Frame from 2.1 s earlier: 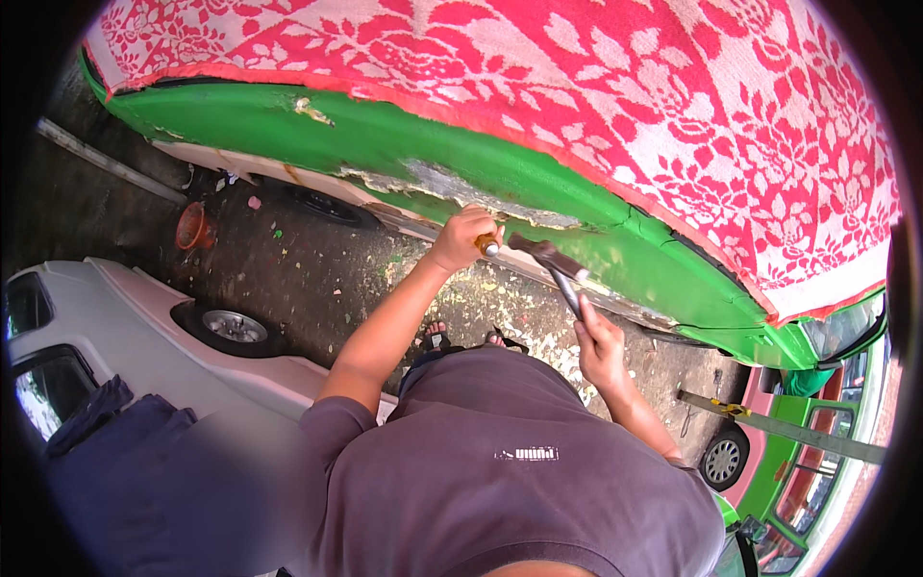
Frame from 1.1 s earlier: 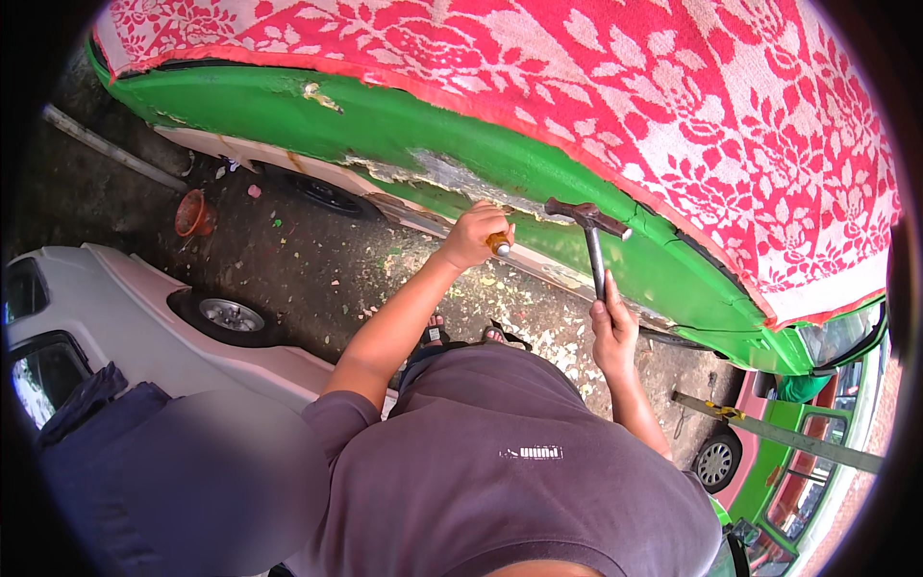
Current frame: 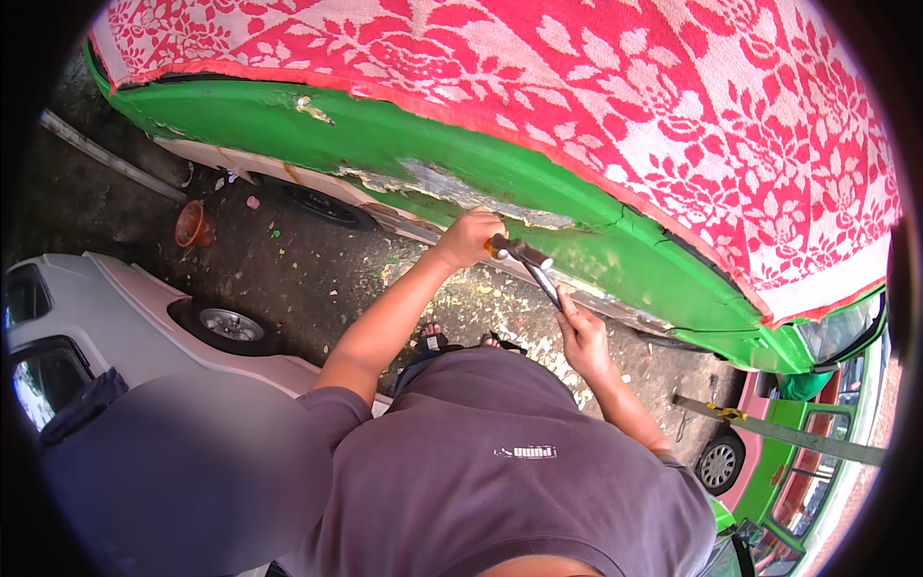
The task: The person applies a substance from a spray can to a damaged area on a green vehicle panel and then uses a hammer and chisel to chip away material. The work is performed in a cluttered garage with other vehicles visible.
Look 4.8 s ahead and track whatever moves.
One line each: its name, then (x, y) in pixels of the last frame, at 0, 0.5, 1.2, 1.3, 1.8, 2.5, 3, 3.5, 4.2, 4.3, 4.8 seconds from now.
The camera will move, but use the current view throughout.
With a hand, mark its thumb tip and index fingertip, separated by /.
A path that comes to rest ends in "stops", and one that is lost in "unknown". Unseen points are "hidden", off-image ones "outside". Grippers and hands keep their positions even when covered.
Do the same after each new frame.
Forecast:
steel hammer: (539, 273) (540, 267) (553, 245) (554, 239) (546, 228) (601, 205) (588, 212) (578, 236) (552, 257) (560, 267) (585, 257)
chisel with amber handle: (493, 245) (492, 240) (494, 219) (494, 226) (491, 211) (423, 167) (402, 187) (480, 225) (496, 222) (493, 238) (503, 248)
left hand: (504, 243)/(495, 240) (504, 239)/(494, 238) (506, 222)/(494, 217) (506, 223)/(494, 217) (504, 211)/(491, 209) (450, 168)/(442, 177) (431, 182)/(423, 193) (498, 215)/(482, 221) (507, 217)/(495, 220) (510, 221)/(494, 225) (518, 239)/(504, 244)
right hand: (562, 320)/(566, 291) (567, 318)/(567, 290) (569, 301)/(576, 268) (570, 301)/(576, 268) (564, 287)/(572, 252) (594, 274)/(607, 236) (588, 279)/(600, 245) (578, 303)/(591, 269) (569, 317)/(579, 285) (567, 320)/(576, 287) (583, 319)/(598, 284)

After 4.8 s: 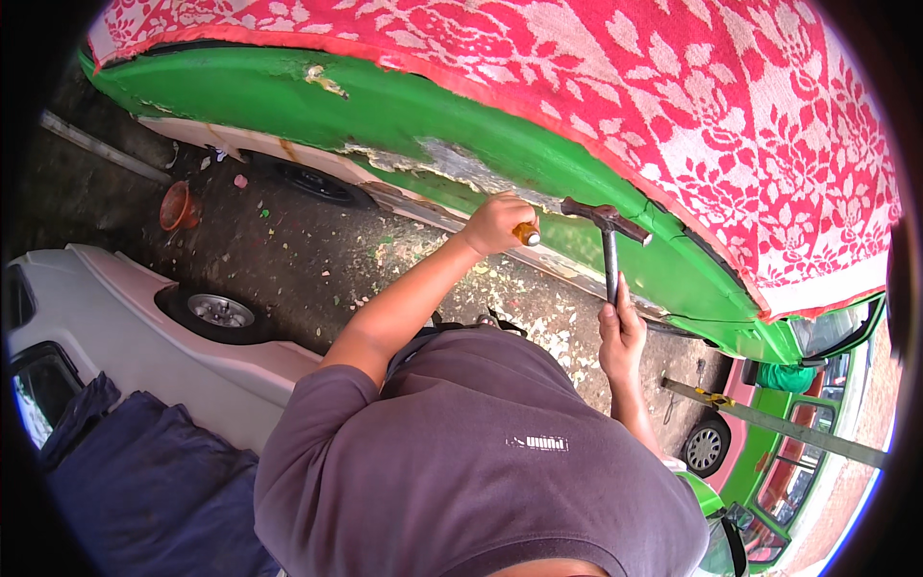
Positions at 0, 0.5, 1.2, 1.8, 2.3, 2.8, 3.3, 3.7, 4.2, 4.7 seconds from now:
steel hammer: (609, 245) (587, 269) (604, 246) (569, 221) (571, 211) (581, 215) (579, 216) (581, 217) (617, 213) (593, 213)
chisel with amber handle: (525, 232) (523, 226) (522, 208) (524, 199) (518, 190) (503, 185) (505, 189) (504, 187) (503, 185) (495, 188)
left hand: (540, 223)/(527, 228) (535, 222)/(523, 223) (534, 211)/(524, 206) (533, 200)/(523, 194) (530, 194)/(517, 189) (523, 187)/(508, 186) (523, 192)/(512, 187) (520, 186)/(505, 188) (522, 187)/(506, 184) (515, 191)/(500, 192)
right hand: (605, 307)/(620, 273) (595, 320)/(608, 289) (600, 300)/(614, 269) (591, 281)/(598, 246) (593, 271)/(599, 236) (587, 274)/(598, 238) (585, 273)/(592, 237) (600, 269)/(613, 236) (595, 269)/(609, 236) (593, 277)/(604, 243)

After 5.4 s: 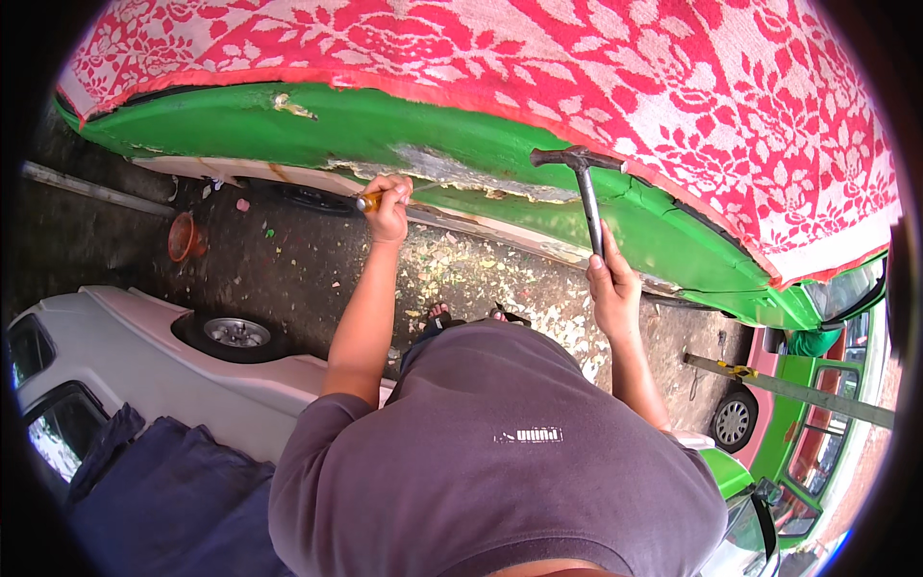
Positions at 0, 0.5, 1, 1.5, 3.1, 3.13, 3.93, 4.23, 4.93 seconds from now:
steel hammer: (587, 192) (572, 191) (560, 205) (540, 166) (531, 181) (539, 185) (516, 193) (503, 192) (506, 172)
chisel with amber handle: (375, 199) (399, 174) (430, 167) (444, 166) (460, 172) (460, 174) (465, 172) (457, 178) (442, 170)
left hand: (397, 184)/(389, 197) (432, 177)/(420, 183) (458, 169)/(445, 176) (470, 166)/(457, 174) (485, 179)/(470, 183) (484, 180)/(470, 183) (485, 182)/(473, 183) (480, 184)/(472, 183) (470, 172)/(456, 176)
right hand: (590, 258)/(600, 225) (571, 262)/(585, 228) (562, 272)/(574, 238) (560, 242)/(564, 203) (548, 252)/(548, 211) (551, 253)/(553, 214) (554, 251)/(552, 213) (546, 248)/(540, 210) (548, 236)/(543, 199)

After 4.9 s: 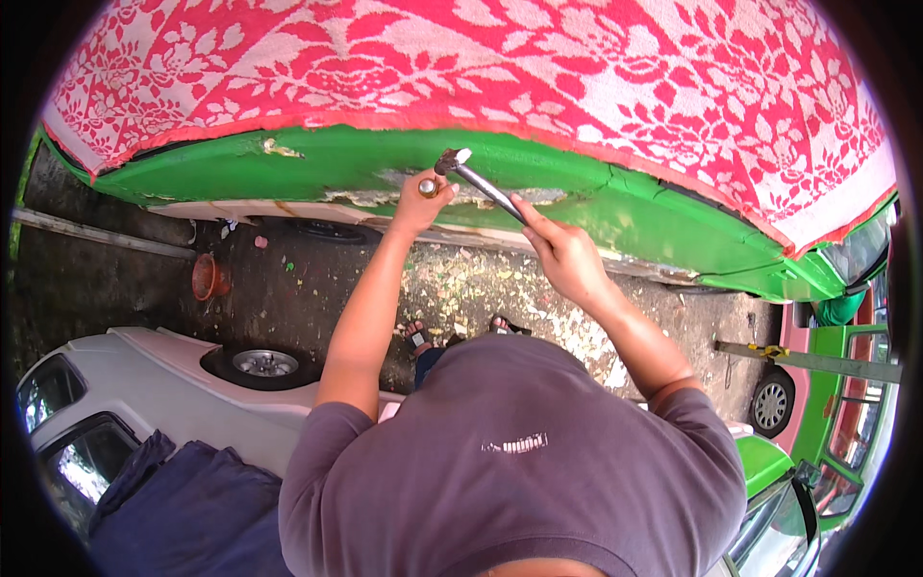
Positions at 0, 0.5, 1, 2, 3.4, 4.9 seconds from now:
steel hammer: (477, 180) (485, 174) (474, 185) (477, 164) (495, 188) (545, 190)
chisel with amber handle: (428, 188) (426, 184) (427, 183) (440, 183) (438, 190) (455, 263)
left hand: (456, 185)/(442, 192) (452, 185)/(442, 190) (455, 186)/(440, 193) (466, 189)/(451, 193) (462, 190)/(447, 196) (474, 244)/(460, 252)
right hand: (529, 237)/(517, 201) (521, 232)/(512, 194) (525, 236)/(511, 198) (527, 230)/(513, 189) (532, 247)/(519, 207) (566, 252)/(570, 216)

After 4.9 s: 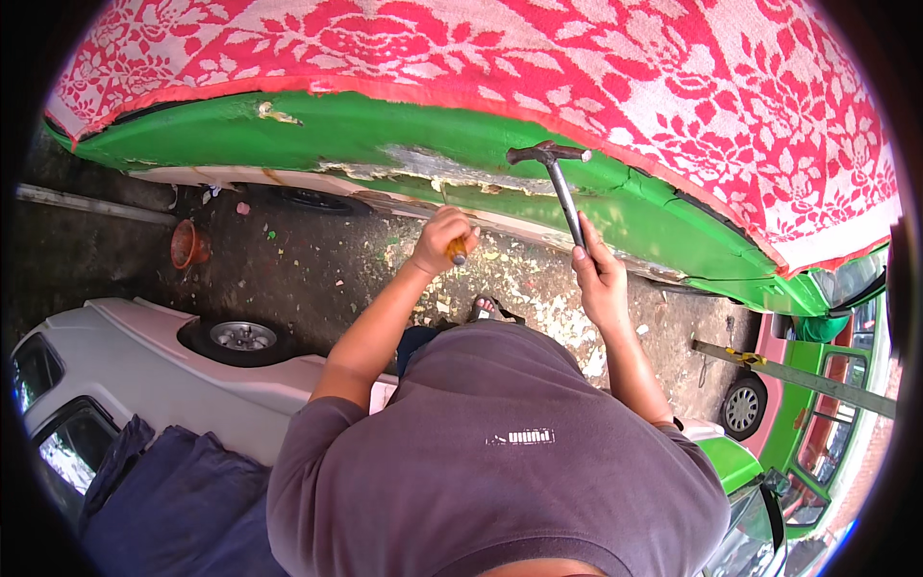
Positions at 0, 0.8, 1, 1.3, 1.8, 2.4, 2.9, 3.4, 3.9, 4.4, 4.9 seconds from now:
steel hammer: (560, 185) (546, 189) (546, 197) (563, 207) (564, 220) (551, 267) (552, 277) (555, 252) (552, 226) (504, 188) (481, 167)
chisel with amber handle: (456, 250) (413, 171) (472, 218) (478, 240) (476, 246) (478, 233) (476, 227) (477, 217) (476, 206) (459, 169) (443, 162)
left hand: (476, 231)/(462, 239) (442, 183)/(432, 176) (481, 222)/(478, 210) (485, 246)/(487, 234) (495, 246)/(475, 240) (488, 231)/(479, 226) (492, 226)/(478, 223) (490, 218)/(480, 215) (492, 207)/(477, 204) (478, 173)/(466, 173) (465, 164)/(450, 173)
right hand: (575, 251)/(583, 214) (562, 258)/(568, 223) (564, 267)/(571, 232) (568, 279)/(578, 243) (568, 289)/(579, 254) (563, 320)/(567, 290) (559, 320)/(561, 296) (561, 304)/(564, 274) (566, 283)/(569, 251) (550, 255)/(544, 212) (540, 231)/(526, 187)

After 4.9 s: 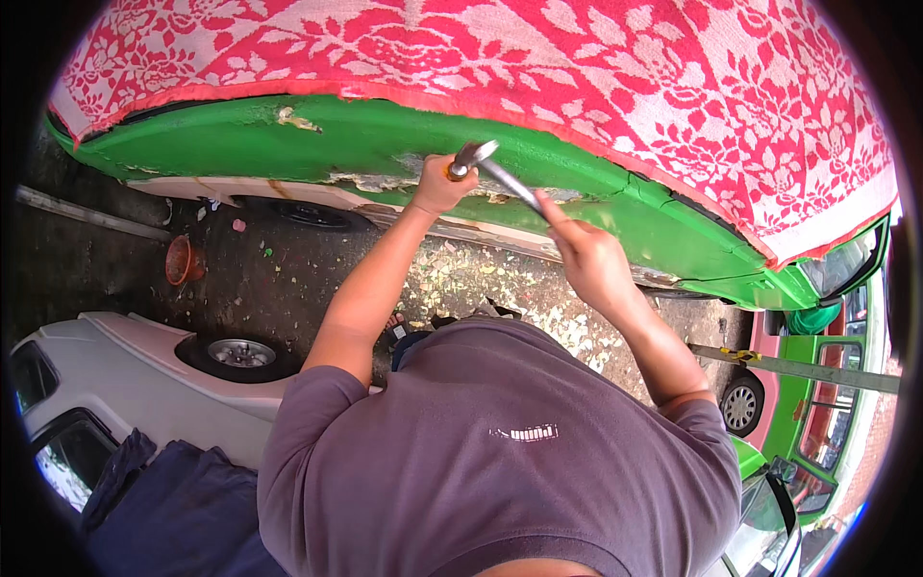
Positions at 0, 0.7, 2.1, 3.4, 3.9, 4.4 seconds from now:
steel hammer: (499, 173) (482, 161) (500, 187) (552, 190) (552, 192) (522, 177)
chisel with amber handle: (454, 172) (449, 169) (442, 207) (419, 189) (412, 188) (435, 185)
left hand: (475, 173)/(462, 182) (469, 168)/(457, 179) (454, 214)/(449, 214) (447, 188)/(435, 195) (440, 186)/(426, 192) (457, 184)/(446, 188)
right hand: (554, 231)/(541, 190) (544, 218)/(526, 175) (550, 241)/(540, 204) (579, 252)/(577, 221) (579, 255)/(579, 223) (560, 244)/(557, 204)

